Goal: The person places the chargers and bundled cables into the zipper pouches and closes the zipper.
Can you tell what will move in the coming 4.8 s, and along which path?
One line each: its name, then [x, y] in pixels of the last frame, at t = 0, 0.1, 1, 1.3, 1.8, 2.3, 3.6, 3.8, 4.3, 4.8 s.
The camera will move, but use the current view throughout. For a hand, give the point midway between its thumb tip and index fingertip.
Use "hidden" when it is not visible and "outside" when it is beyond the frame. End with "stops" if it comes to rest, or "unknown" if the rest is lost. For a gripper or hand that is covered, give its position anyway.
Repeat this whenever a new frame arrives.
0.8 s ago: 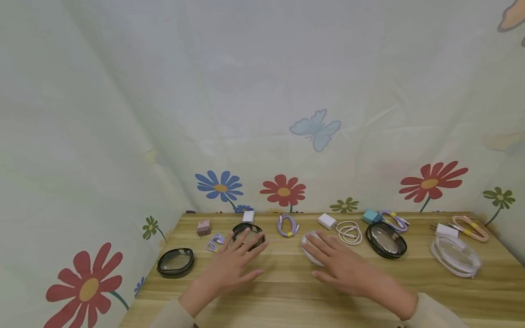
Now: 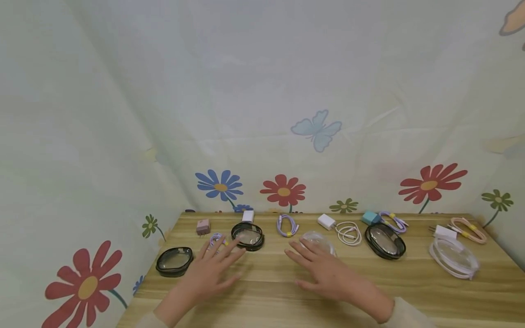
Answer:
left hand: [238, 259] [235, 260] [201, 262] [193, 260] [184, 259] [186, 259] [191, 250] [192, 250] [181, 262] [180, 259]
right hand: [284, 262] [282, 264] [270, 269] [265, 272] [257, 272] [247, 268] [228, 269] [225, 266] [213, 256] [206, 255]

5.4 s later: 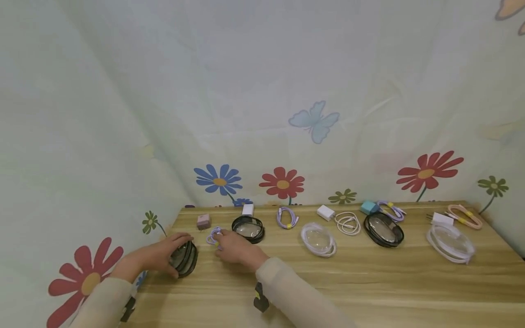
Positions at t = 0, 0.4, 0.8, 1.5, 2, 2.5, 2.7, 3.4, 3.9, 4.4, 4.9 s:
small coiled purple cable with yellow tie: [214, 237] [214, 236] [215, 236] [211, 240] [211, 241] [210, 241] [207, 244] [203, 241] [207, 240] [202, 246] [201, 247]
right hand: [212, 239] [214, 236] [217, 237] [215, 241] [215, 242] [213, 243] [210, 245] [206, 242] [210, 240] [203, 246] [203, 251]

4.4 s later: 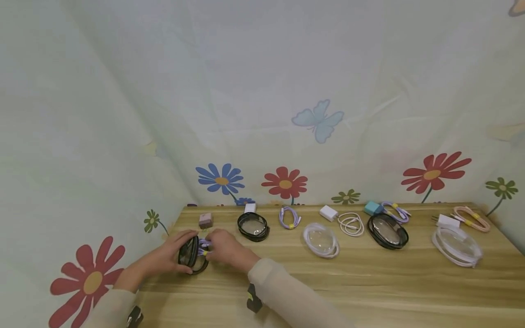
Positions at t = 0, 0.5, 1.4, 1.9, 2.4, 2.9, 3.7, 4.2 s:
right hand: [205, 246] [205, 250] [204, 253] [196, 257] stops

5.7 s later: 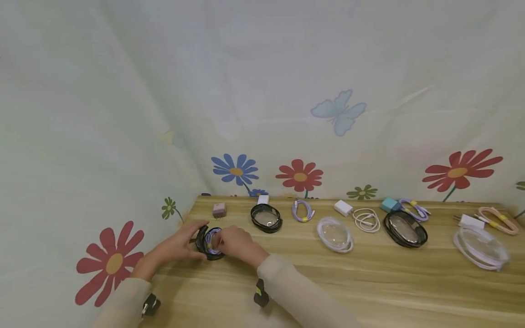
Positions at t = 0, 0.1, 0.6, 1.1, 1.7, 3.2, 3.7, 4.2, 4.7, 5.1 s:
black oval zipper pouch with clear lid: [210, 242] [211, 242] [212, 240] [214, 240] [214, 242] [211, 241] [213, 239] [217, 237] stops
small coiled purple cable with yellow tie: [212, 241] [214, 241] [215, 242] [231, 244] stops
pink cube charger: [220, 210] [220, 210] [220, 210] [220, 210] [218, 213] hidden [240, 239] [238, 235] [231, 235] [227, 236]
left hand: [205, 237] [206, 236] [209, 235] [212, 236] [212, 238] [211, 236] [213, 233] [217, 231] [222, 230] [222, 230]
right hand: [214, 244] [218, 240] [220, 245] [223, 230] [217, 211] [236, 234] [239, 236] [237, 233] [229, 232] [224, 237]

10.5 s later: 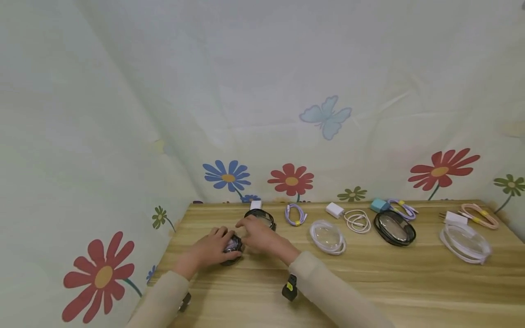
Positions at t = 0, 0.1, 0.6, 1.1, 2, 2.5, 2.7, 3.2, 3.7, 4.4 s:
black oval zipper pouch with clear lid: [230, 249] [231, 248] [228, 246] [234, 240] [233, 234] [235, 235] [236, 239] [237, 247] stops
small coiled purple cable with yellow tie: hidden hidden [231, 252] [238, 244] [238, 236] [238, 238] [238, 242] [238, 253] hidden hidden
pink cube charger: hidden hidden [227, 243] [233, 238] [232, 233] [234, 235] [237, 237] [236, 245] hidden hidden
left hand: [234, 240] [234, 237] [215, 243] [227, 240] [230, 237] [235, 235] [238, 236] [232, 238] [233, 243] [235, 247]
right hand: [234, 231] [236, 230] [243, 239] [246, 243] [242, 242] [246, 237] [248, 238] [251, 250] [247, 256] [248, 246]

